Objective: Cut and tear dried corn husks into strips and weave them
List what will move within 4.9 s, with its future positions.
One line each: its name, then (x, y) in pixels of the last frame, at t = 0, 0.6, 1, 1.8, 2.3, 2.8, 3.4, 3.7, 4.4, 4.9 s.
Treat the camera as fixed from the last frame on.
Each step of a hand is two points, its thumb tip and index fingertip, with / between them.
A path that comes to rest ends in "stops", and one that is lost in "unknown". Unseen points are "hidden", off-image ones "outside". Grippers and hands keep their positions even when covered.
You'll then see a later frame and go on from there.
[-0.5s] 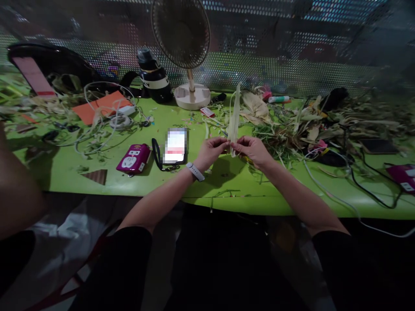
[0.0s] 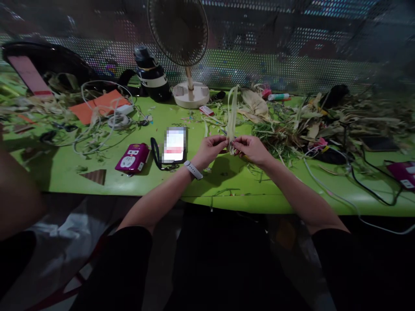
pale corn husk strip: (231, 121) (230, 121) (229, 120) (239, 122) (239, 126) (243, 125) (241, 136) (243, 135) (193, 100) (191, 114)
left hand: (233, 142)/(231, 142) (231, 140)/(229, 143) (232, 141)/(231, 143) (235, 146)/(232, 147) (231, 142)/(230, 142) (234, 145)/(231, 143) (235, 153)/(233, 151) (236, 146)/(234, 148) (198, 128)/(197, 126) (199, 137)/(197, 136)
right hand: (228, 144)/(232, 146) (228, 145)/(231, 146) (228, 145)/(231, 146) (232, 137)/(238, 133) (234, 134)/(239, 136) (232, 137)/(236, 136) (236, 136)/(239, 139) (234, 139)/(237, 140) (223, 124)/(228, 129) (214, 137)/(217, 139)

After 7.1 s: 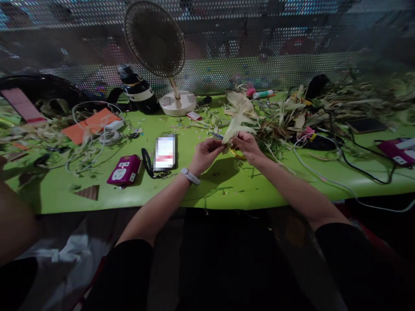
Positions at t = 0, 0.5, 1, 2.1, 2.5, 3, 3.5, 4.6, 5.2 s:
pale corn husk strip: (233, 128) (224, 120) (222, 126) (220, 125) (226, 127) (231, 130) (232, 129) (224, 124) (229, 139)
left hand: (229, 148)/(223, 146) (225, 144)/(219, 144) (227, 148)/(225, 146) (227, 147)/(225, 146) (225, 151)/(224, 150) (228, 145)/(225, 148) (227, 147)/(225, 148) (221, 142)/(220, 143) (226, 146)/(225, 147)
right hand: (228, 138)/(231, 140) (227, 136)/(230, 135) (224, 140)/(229, 141) (224, 141)/(229, 142) (222, 142)/(225, 143) (225, 139)/(228, 139) (237, 131)/(235, 134) (238, 129)/(237, 129) (231, 133)/(232, 130)

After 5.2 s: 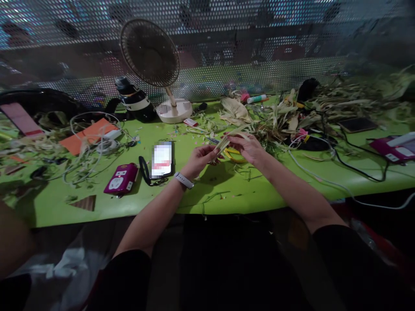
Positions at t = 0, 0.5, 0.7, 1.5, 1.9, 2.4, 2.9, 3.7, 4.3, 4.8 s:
pale corn husk strip: (224, 143) (228, 139) (227, 140) (220, 146) (214, 153) (208, 148) (209, 140) (209, 135) (226, 135) (215, 131)
left hand: (222, 151)/(221, 151) (221, 151)/(220, 153) (218, 153)/(217, 154) (209, 155)/(209, 156) (203, 160)/(202, 157) (197, 143)/(195, 139) (221, 147)/(223, 153) (217, 148)/(216, 150) (223, 151)/(222, 156) (212, 144)/(212, 146)
right hand: (226, 138)/(227, 134) (237, 125)/(241, 125) (237, 126)/(242, 127) (233, 130)/(233, 129) (227, 153)/(226, 151) (223, 158)/(226, 159) (215, 151)/(220, 153) (210, 157)/(216, 160) (218, 146)/(221, 151) (227, 134)/(228, 137)

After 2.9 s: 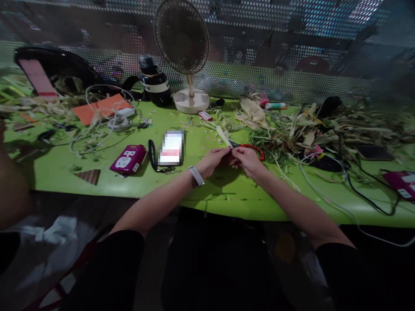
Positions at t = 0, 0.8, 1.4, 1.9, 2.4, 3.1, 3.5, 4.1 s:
pale corn husk strip: (224, 137) (225, 133) (243, 136) (233, 130) (212, 130) (213, 132) (213, 131) (218, 132)
left hand: (234, 147)/(234, 154) (231, 147)/(228, 149) (237, 152)/(234, 157) (227, 143)/(226, 144) (209, 127)/(208, 127) (211, 125)/(210, 127) (212, 126)/(211, 127) (220, 132)/(219, 135)
right hand: (227, 150)/(231, 153) (222, 155)/(226, 159) (233, 146)/(233, 151) (244, 135)/(243, 138) (259, 143)/(255, 144) (255, 146)/(253, 146) (257, 121)/(263, 118) (228, 144)/(225, 123)

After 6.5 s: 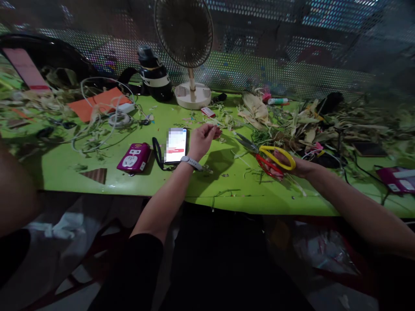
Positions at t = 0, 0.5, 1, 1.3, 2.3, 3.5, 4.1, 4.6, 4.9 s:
pale corn husk strip: (219, 128) (218, 128) (223, 130) (224, 131) (231, 141) (231, 143) (233, 146) stops
red and yellow scissors: (265, 155) (263, 154) (252, 160) stops
left hand: (219, 126)/(218, 130) (217, 126)/(217, 129) (220, 126)/(221, 131) (219, 127)/(219, 132) (230, 149)/(227, 151) (231, 148)/(229, 149) (232, 147)/(232, 150) (230, 148)/(234, 147) (232, 151)/(230, 151)
right hand: (268, 152)/(271, 169) (260, 155)/(270, 169) (236, 141)/(233, 136) (229, 138)/(233, 140) (234, 146)/(235, 148) (229, 143)/(234, 143) (227, 139)/(234, 138) (225, 137)/(233, 139) (227, 135)/(228, 132)

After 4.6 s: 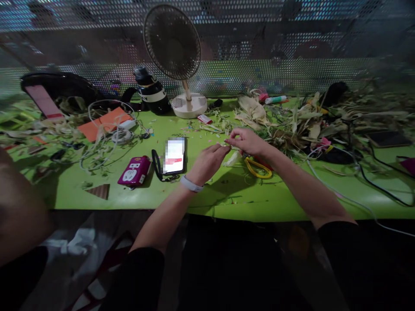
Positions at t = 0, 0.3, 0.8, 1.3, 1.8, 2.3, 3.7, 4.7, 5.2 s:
pale corn husk strip: (231, 154) (229, 153) (222, 150) (228, 149) (230, 148) (229, 147) (224, 145) (230, 144) (229, 144)
left hand: (228, 153)/(232, 152) (231, 156)/(228, 156) (221, 144)/(220, 142) (229, 150)/(226, 150) (228, 150)/(229, 150) (228, 151)/(230, 152) (223, 142)/(222, 142) (226, 148)/(224, 147) (229, 151)/(229, 152)
right hand: (221, 142)/(231, 143) (222, 140)/(225, 137) (220, 152)/(224, 154) (222, 141)/(224, 146) (223, 138)/(226, 142) (221, 140)/(225, 144) (224, 149)/(227, 152) (229, 135)/(230, 141) (224, 139)/(223, 142)

